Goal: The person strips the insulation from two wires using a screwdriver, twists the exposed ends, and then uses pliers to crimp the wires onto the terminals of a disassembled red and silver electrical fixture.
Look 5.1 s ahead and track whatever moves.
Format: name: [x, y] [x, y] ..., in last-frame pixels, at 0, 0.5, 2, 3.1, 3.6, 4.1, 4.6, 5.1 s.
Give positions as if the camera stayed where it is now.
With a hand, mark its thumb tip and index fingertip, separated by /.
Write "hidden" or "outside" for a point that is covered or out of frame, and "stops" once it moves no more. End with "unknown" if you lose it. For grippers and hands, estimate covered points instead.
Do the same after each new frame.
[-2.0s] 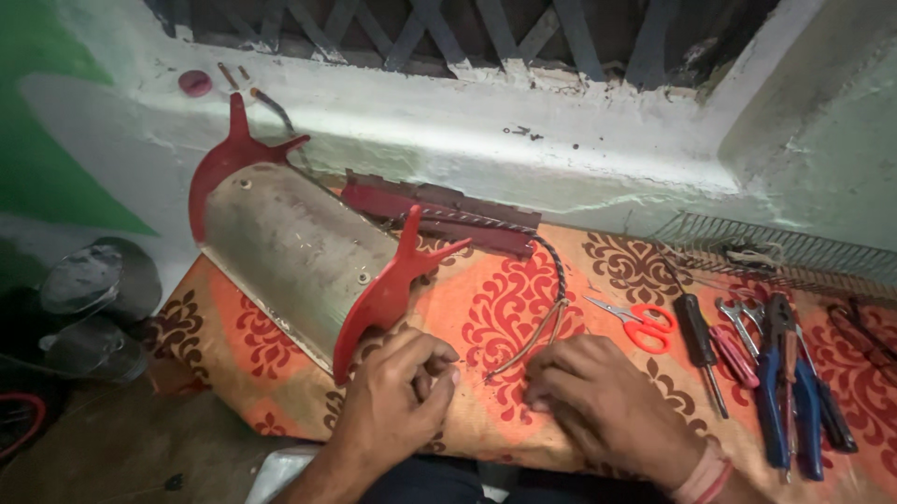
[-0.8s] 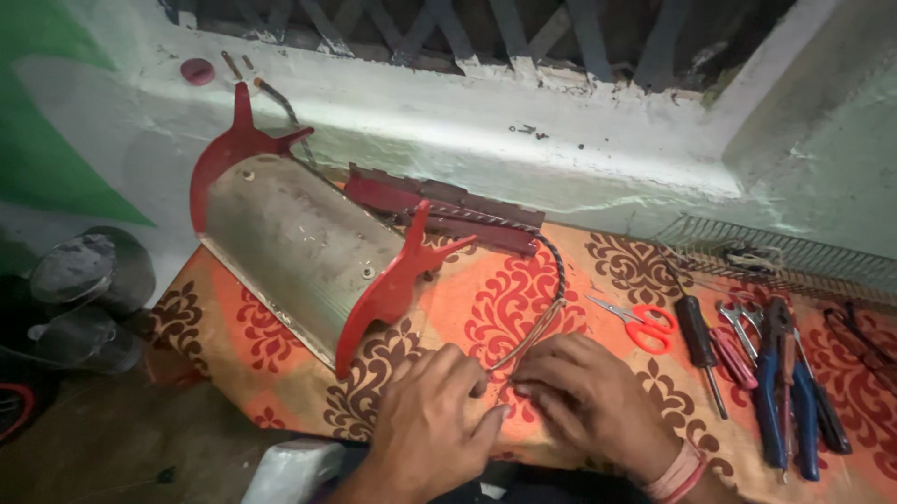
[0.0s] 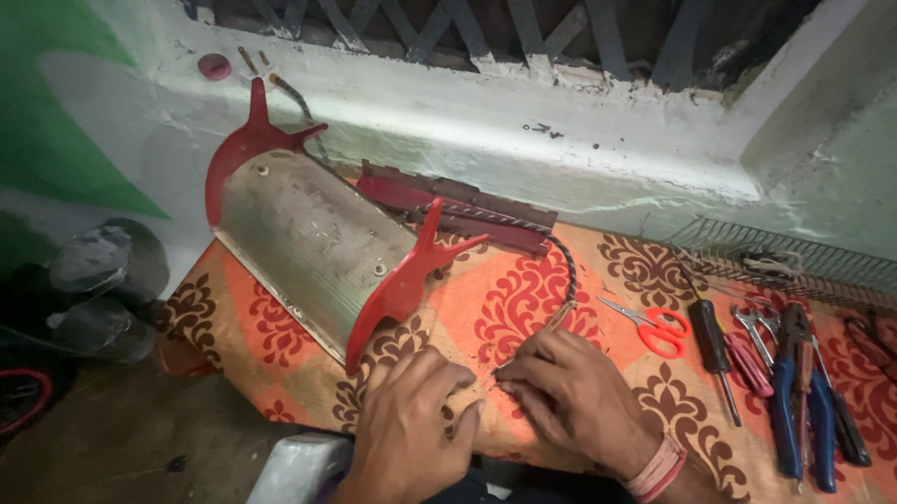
black-handled screwdriver: [713, 354] [713, 354] [713, 354] [713, 354] [713, 354] [718, 349] [668, 333] [581, 372]
left hand: [477, 408]/[468, 383] [481, 395]/[474, 379] [502, 384]/[487, 375] [497, 378]/[488, 370] [493, 391]/[487, 377] [487, 384]/[489, 370] [503, 397]/[530, 390] [497, 388]/[519, 381]
right hand: [513, 392]/[506, 376] [512, 391]/[503, 373] [511, 386]/[513, 369] [509, 385]/[511, 369] [525, 409]/[513, 389] [702, 356]/[731, 343] [660, 365]/[659, 334] [573, 398]/[584, 348]

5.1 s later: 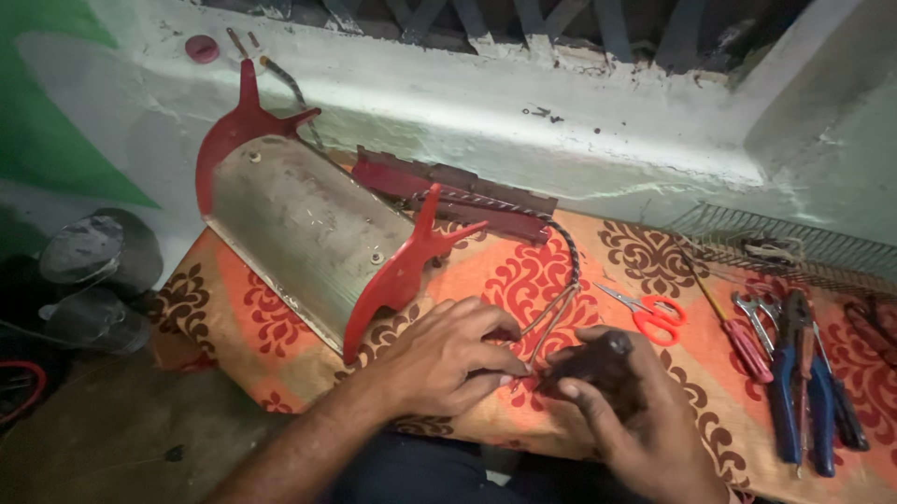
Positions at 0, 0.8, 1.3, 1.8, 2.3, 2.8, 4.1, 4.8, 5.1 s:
black-handled screwdriver: [582, 364] [581, 358] [569, 353] [579, 350] [581, 356] [570, 356] [567, 354] [568, 352] [615, 318]
right hand: [573, 390]/[585, 340] [565, 377]/[587, 355] [551, 376]/[566, 346] [558, 369]/[570, 347] [554, 373]/[569, 358] [551, 377]/[562, 349] [549, 381]/[553, 362] [545, 381]/[550, 366] [592, 340]/[603, 325]

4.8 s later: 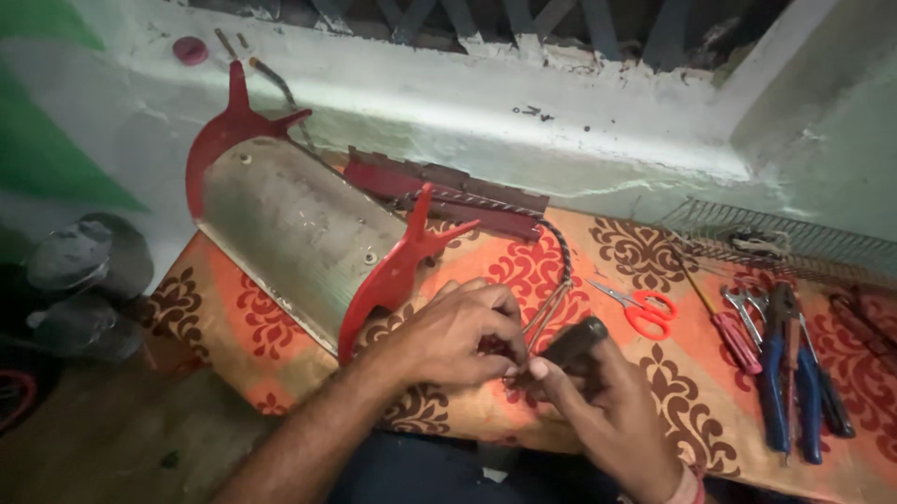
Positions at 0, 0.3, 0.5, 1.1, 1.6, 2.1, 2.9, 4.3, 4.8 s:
black-handled screwdriver: [565, 349] [611, 313] [685, 304] [707, 315] stops
left hand: [506, 375]/[517, 364] [509, 378]/[515, 367] [500, 365]/[519, 348] [478, 355]/[492, 343] [472, 357]/[483, 344] [502, 374]/[492, 354] [485, 365]/[473, 356] [491, 359]/[486, 347] [496, 355]/[484, 348]
right hand: [543, 378]/[548, 363] [589, 336]/[600, 321] [658, 316]/[696, 313] [548, 392]/[526, 369] [543, 382]/[526, 361] [516, 356]/[514, 340] [505, 364]/[506, 345] [514, 368]/[505, 342] [514, 372]/[508, 345]

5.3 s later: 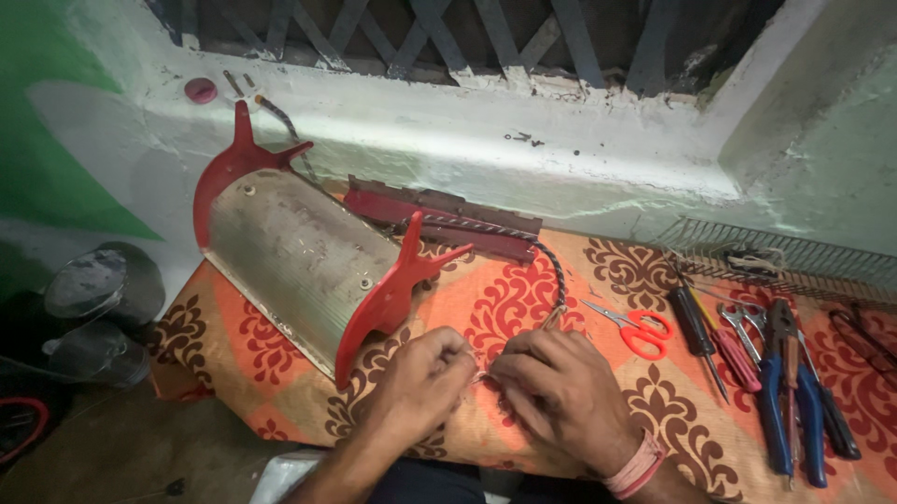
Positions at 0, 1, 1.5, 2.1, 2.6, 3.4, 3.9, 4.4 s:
left hand: [469, 360]/[468, 366] [471, 385]/[469, 376] [469, 391]/[466, 381] [471, 387]/[458, 391] [450, 387]/[450, 354] [470, 373]/[468, 385] [474, 383]/[470, 375] [471, 384]/[460, 375]

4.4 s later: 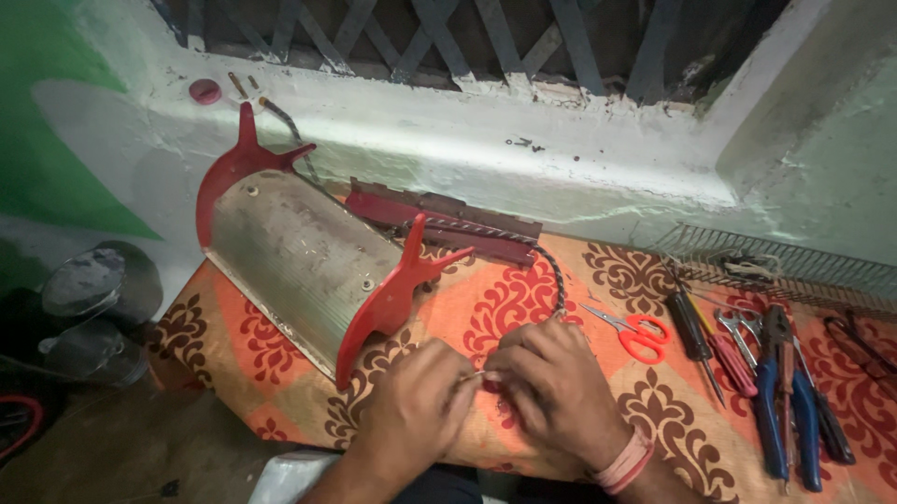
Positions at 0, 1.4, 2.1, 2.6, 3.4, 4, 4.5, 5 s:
left hand: [474, 384]/[463, 375] [474, 384]/[468, 382] [463, 381]/[463, 389] [480, 381]/[481, 386] [471, 384]/[463, 382] [457, 385]/[456, 371] [491, 374]/[485, 365] [498, 366]/[493, 358]
right hand: [505, 386]/[494, 369] [506, 386]/[495, 373] [515, 383]/[501, 366] [509, 386]/[497, 365] [508, 388]/[493, 372] [555, 414]/[528, 383] [556, 401]/[540, 382] [522, 371]/[518, 346]

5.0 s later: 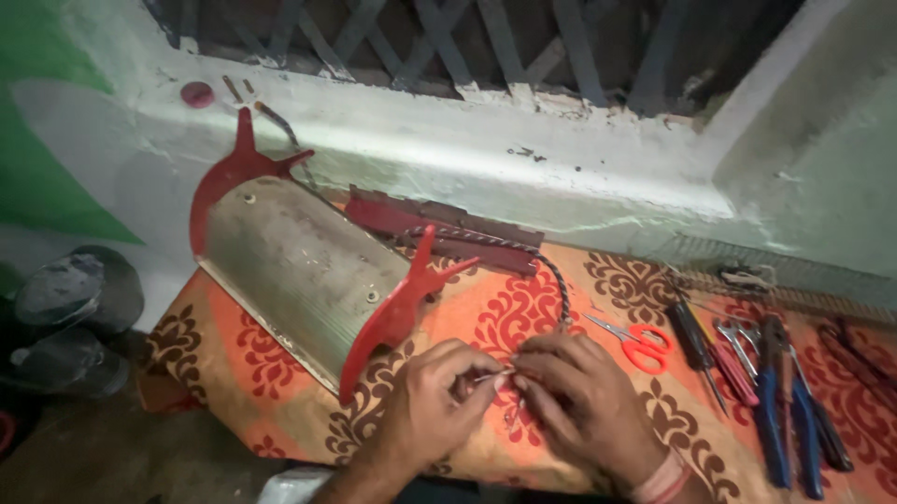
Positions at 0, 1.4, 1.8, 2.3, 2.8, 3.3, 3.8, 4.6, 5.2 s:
right hand: [525, 384]/[521, 359] [524, 379]/[524, 357] [523, 380]/[522, 360] [517, 380]/[518, 368] [547, 361]/[540, 342] [563, 428]/[544, 409] [520, 385]/[518, 376] [515, 388]/[513, 375] [512, 387]/[515, 375]

